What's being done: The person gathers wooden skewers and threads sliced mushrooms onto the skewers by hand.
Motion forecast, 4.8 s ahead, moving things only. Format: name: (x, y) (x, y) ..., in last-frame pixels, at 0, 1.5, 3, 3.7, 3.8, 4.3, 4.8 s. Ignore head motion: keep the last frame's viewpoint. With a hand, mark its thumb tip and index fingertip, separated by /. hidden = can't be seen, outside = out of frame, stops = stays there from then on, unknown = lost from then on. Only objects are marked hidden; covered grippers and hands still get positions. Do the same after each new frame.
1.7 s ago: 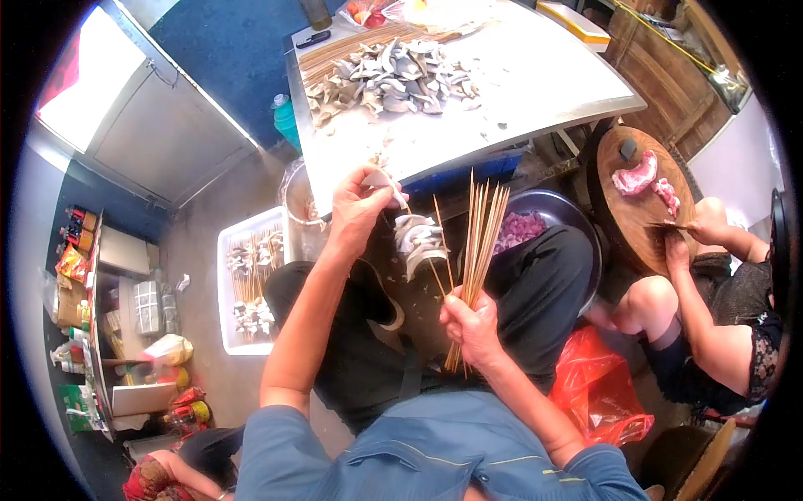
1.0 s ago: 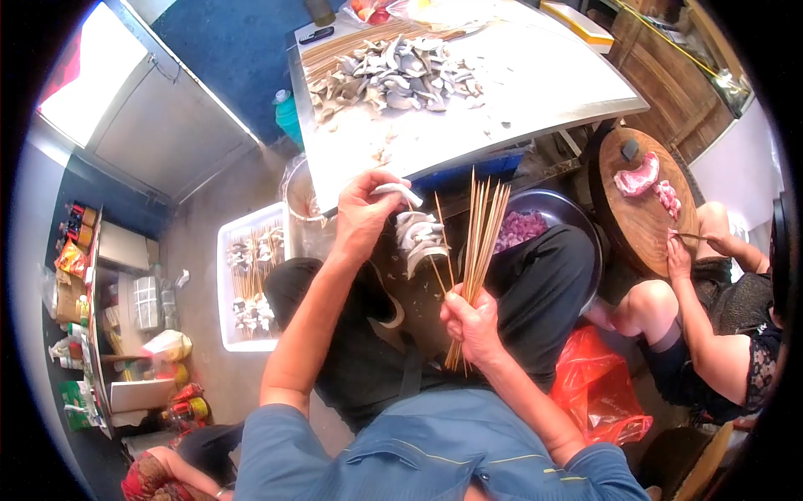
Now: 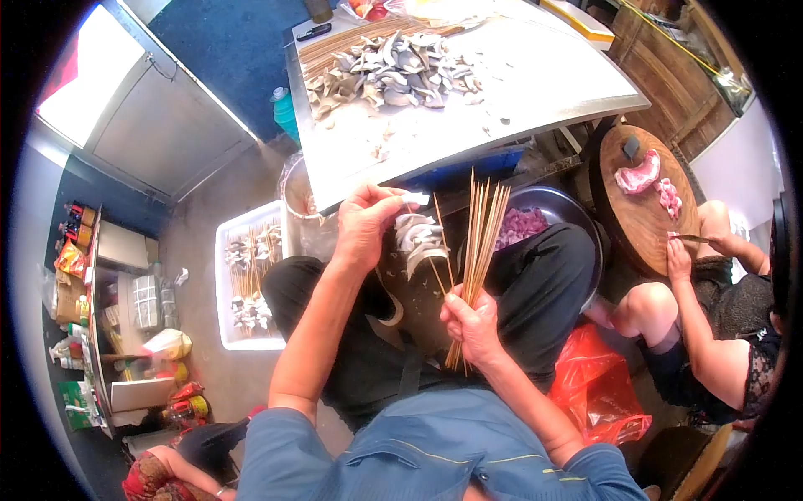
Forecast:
bundle of wooden skewers: (478, 261) (474, 261) (445, 249) (441, 269) (437, 270) (423, 266) (424, 269)
wooden skewer with mushroom slices: (422, 245) (416, 246) (387, 233) (352, 231) (348, 230) stops
thin wooden skewer: (443, 240) (439, 242) (406, 241) (384, 254) (381, 255) (368, 257) (370, 259)
mushroom slice: (414, 199) (407, 199) (364, 198) (326, 194) (321, 196) (321, 202) (326, 204)
left hand: (399, 198)/(392, 200) (393, 201)/(385, 206) (372, 214)/(375, 201) (337, 209)/(333, 196) (333, 209)/(329, 194) (332, 218)/(325, 201) (335, 221)/(332, 206)
right hand: (451, 294)/(453, 297) (448, 296)/(451, 296) (431, 289)/(430, 295) (435, 310)/(433, 312) (433, 310)/(432, 312) (417, 310)/(417, 311) (417, 309)/(417, 312)

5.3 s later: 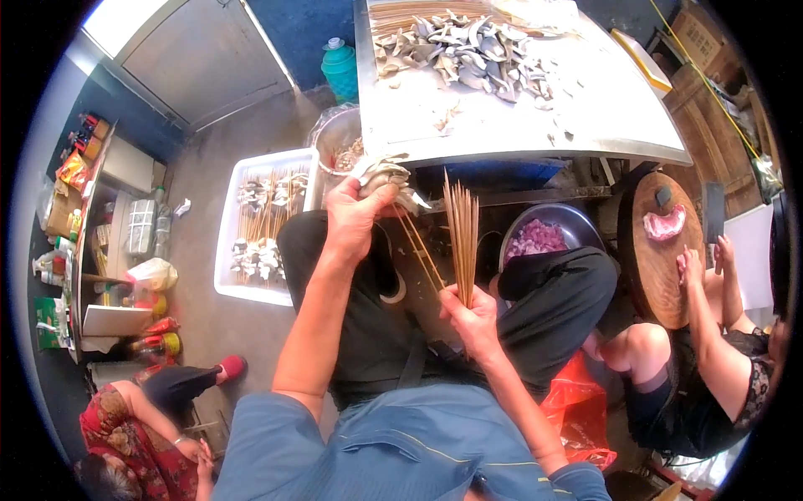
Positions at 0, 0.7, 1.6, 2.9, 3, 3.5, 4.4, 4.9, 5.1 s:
bundle of wooden skewers: (464, 253) (469, 253) (478, 254) (480, 259) (480, 261) (478, 248) (473, 247) (482, 242) (487, 251)
wooden skewer with mushroom slices: (395, 204) (399, 204) (422, 217) (437, 241) (441, 246) (439, 236) (445, 261) (445, 267) (450, 277)
thin wooden skewer: (417, 233) (420, 231) (435, 240) (446, 261) (448, 268) (447, 255) (439, 232) (436, 230) (445, 240)
mushroom slice: (384, 164) (388, 165) (416, 175) (441, 211) (445, 219) (441, 208) (451, 237) (451, 238) (458, 252)
left hand: (393, 186)/(388, 165) (398, 186)/(394, 168) (420, 197)/(424, 186) (425, 211)/(427, 207) (430, 219)/(431, 216) (419, 212)/(422, 203) (440, 234)/(450, 232) (438, 240)/(446, 232) (444, 248)/(454, 245)
right hand: (445, 294)/(442, 298) (446, 293)/(445, 295) (450, 293)/(448, 296) (454, 297)/(452, 301) (454, 297)/(452, 301) (455, 286)/(457, 286) (447, 289)/(441, 283) (452, 287)/(445, 281) (454, 291)/(448, 286)

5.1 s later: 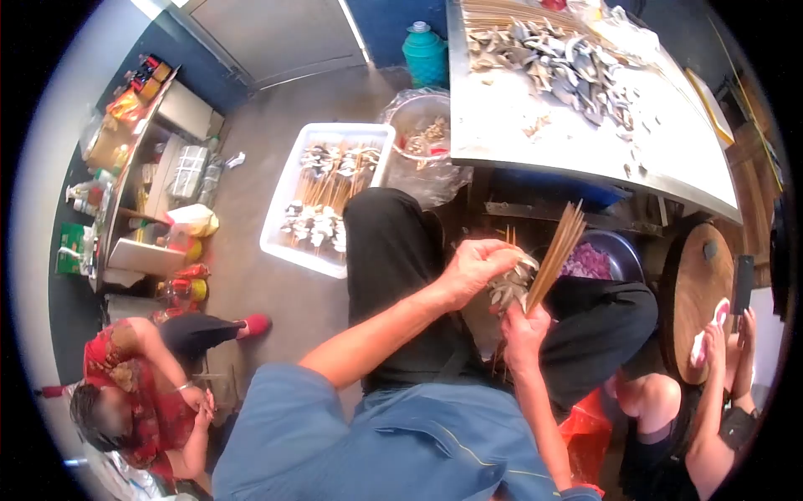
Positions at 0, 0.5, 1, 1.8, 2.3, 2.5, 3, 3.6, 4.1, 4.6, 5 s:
bundle of wooden skewers: (551, 266) (535, 270) (478, 275) (474, 269) (481, 269) (493, 268) (488, 269) (518, 267) (559, 246) (553, 248) (560, 249)
wooden skewer with mushroom slices: (512, 283) (473, 215) (310, 124) hidden hidden hidden hidden hidden hidden hidden hidden
thin wooden skewer: (514, 245) (485, 253) hidden hidden hidden hidden hidden hidden hidden hidden hidden
wooden skewer with mushroom slices: hidden hidden hidden hidden (463, 260) (470, 258) (464, 260) (489, 260) (524, 232) (520, 231) (528, 241)
mushroom slice: hidden hidden hidden hidden hidden hidden hidden (551, 88) (532, 169) (533, 171) (544, 199)
left hand: (514, 254)/(522, 253) (458, 182)/(466, 177) (304, 104)/(303, 102) (369, 169)/(374, 162) (489, 76)/(488, 68) (556, 72)/(561, 64) (567, 77)/(572, 73) (544, 84)/(543, 72) (524, 163)/(527, 153) (525, 170)/(525, 160) (530, 196)/(541, 191)
right hand: (511, 298)/(506, 291) (504, 301)/(498, 304) (477, 317)/(474, 317) (481, 316)/(473, 317) (483, 320)/(483, 316) (489, 317)/(490, 314) (488, 319)/(486, 319) (506, 318)/(503, 315) (527, 298)/(528, 293) stops

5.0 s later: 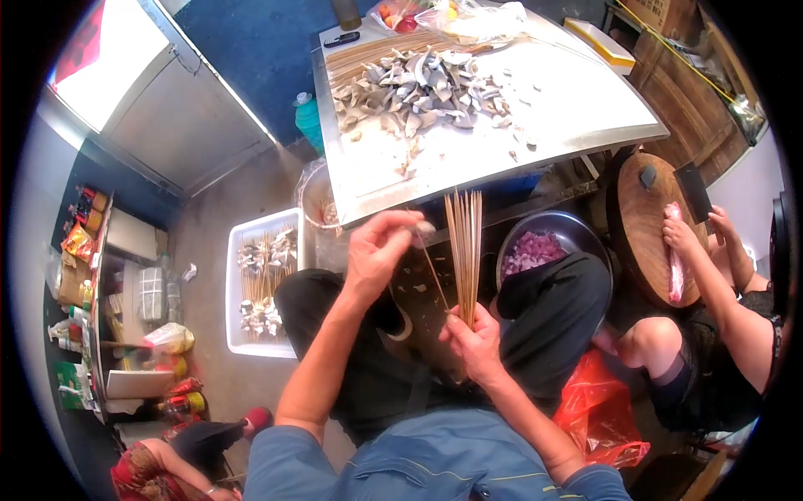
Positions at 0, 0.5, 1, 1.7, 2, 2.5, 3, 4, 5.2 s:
bundle of wooden skewers: (467, 263) (480, 256) (479, 259) (470, 260) (471, 262) (483, 258) (490, 259) (483, 259) (502, 259)
wooden skewer with mushroom slices: (433, 269) (441, 250) (441, 252) (429, 253) (431, 257) (445, 258) (451, 249) (440, 256) (463, 246)
mushroom slice: (424, 229) (432, 238) (434, 240) (422, 241) (424, 242) (438, 243) (448, 241) (435, 243) (461, 240)
mushroom slice: hidden hidden hidden (410, 192) (411, 192) (436, 232) (445, 231) (432, 232) (460, 231)
mushroom slice: hidden hidden hidden hidden hidden hidden (422, 128) (424, 193) (459, 224)
left hand: (410, 233)/(419, 224) (387, 120)/(377, 115) (397, 128)/(389, 123) (400, 192)/(398, 189) (399, 198)/(395, 197) (424, 208)/(424, 211) (416, 130)/(408, 130) (411, 185)/(411, 187) (435, 111)/(430, 107)
right hand: (451, 317)/(452, 312) (462, 307)/(463, 304) (462, 310)/(463, 307) (453, 313)/(454, 310) (454, 314)/(454, 313) (460, 309)/(461, 307) (468, 307)/(470, 305) (461, 310)/(461, 307) (479, 305)/(480, 304)

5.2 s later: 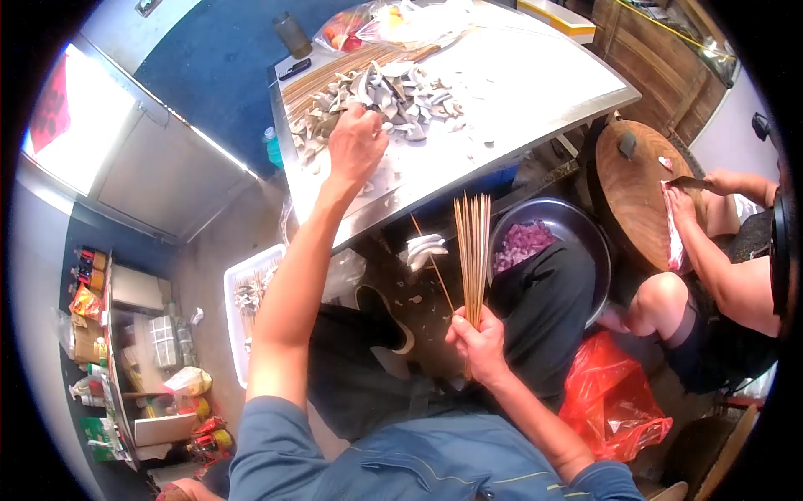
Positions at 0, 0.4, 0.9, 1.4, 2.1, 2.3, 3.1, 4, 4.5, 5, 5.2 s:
bundle of wooden skewers: (473, 267) (464, 270) (450, 276) (451, 278) (463, 272) (464, 271) (448, 278) (455, 277) (462, 271) (471, 271) (469, 270)
wooden skewer with mushroom slices: (432, 261) (420, 266) (407, 277) (408, 280) (415, 264) (416, 264) (397, 277) (422, 298) (419, 281) (429, 277) (430, 277)
mushroom slice: (429, 256) (414, 259) (400, 269) (401, 272) (413, 262) (414, 261) (394, 273) hidden hidden hidden hidden
mushroom slice: (427, 247) (412, 250) (396, 259) (398, 262) hidden hidden hidden hidden hidden hidden hidden
mushroom slice: (424, 239) (410, 243) (394, 251) (396, 255) hidden hidden hidden hidden hidden hidden hidden
mushroom slice: hidden (367, 171) (376, 220) (384, 231) (404, 240) (406, 239) hidden hidden hidden hidden hidden
mushroom slice: hidden hidden hidden hidden hidden hidden (370, 231) (419, 280) (416, 266) (427, 265) (427, 263)
left hand: (382, 130)/(376, 127) (371, 172)/(363, 169) (366, 221)/(365, 215) (378, 233)/(371, 230) (359, 141)/(347, 142) (349, 140)/(341, 140) (360, 232)/(357, 227) (409, 291)/(410, 279) (393, 249)/(392, 236) (355, 132)/(346, 134) (351, 138)/(346, 140)
right hand: (456, 317)/(458, 315) (447, 323)/(449, 320) (435, 331)/(437, 327) (437, 331)/(436, 329) (444, 322)/(447, 319) (446, 322)/(448, 320) (433, 333)/(433, 330) (437, 329)/(436, 324) (440, 324)/(439, 319) (451, 320)/(448, 318) (451, 319)/(448, 316)

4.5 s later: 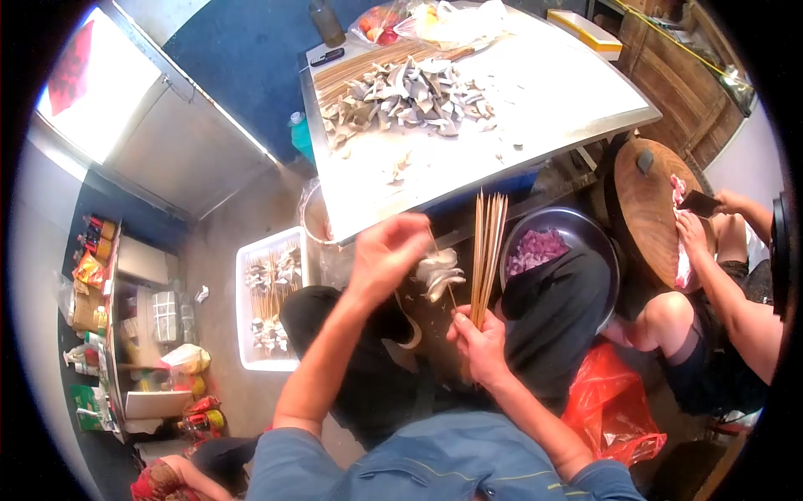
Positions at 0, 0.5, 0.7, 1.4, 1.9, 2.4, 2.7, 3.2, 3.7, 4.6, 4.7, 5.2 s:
mushroom slice: (440, 257) (450, 257) (450, 255) (440, 258) (432, 261) (429, 264) (427, 266) hidden hidden hidden hidden hidden
mushroom slice: hidden hidden hidden (414, 217) (420, 222) (415, 228) (418, 240) (427, 251) (431, 251) (422, 259) (422, 259) hidden
mushroom slice: hidden hidden hidden hidden hidden hidden hidden hidden (344, 140) (408, 227) (408, 229) (420, 248)
left hand: (423, 236)/(421, 224) (388, 122)/(379, 123) (384, 127)/(378, 129) (406, 218)/(397, 215) (405, 226)/(399, 224) (400, 224)/(393, 227) (406, 232)/(399, 235) (346, 161)/(340, 158) (340, 141)/(341, 143) (403, 231)/(400, 226) (404, 233)/(401, 228) (374, 180)/(377, 176)

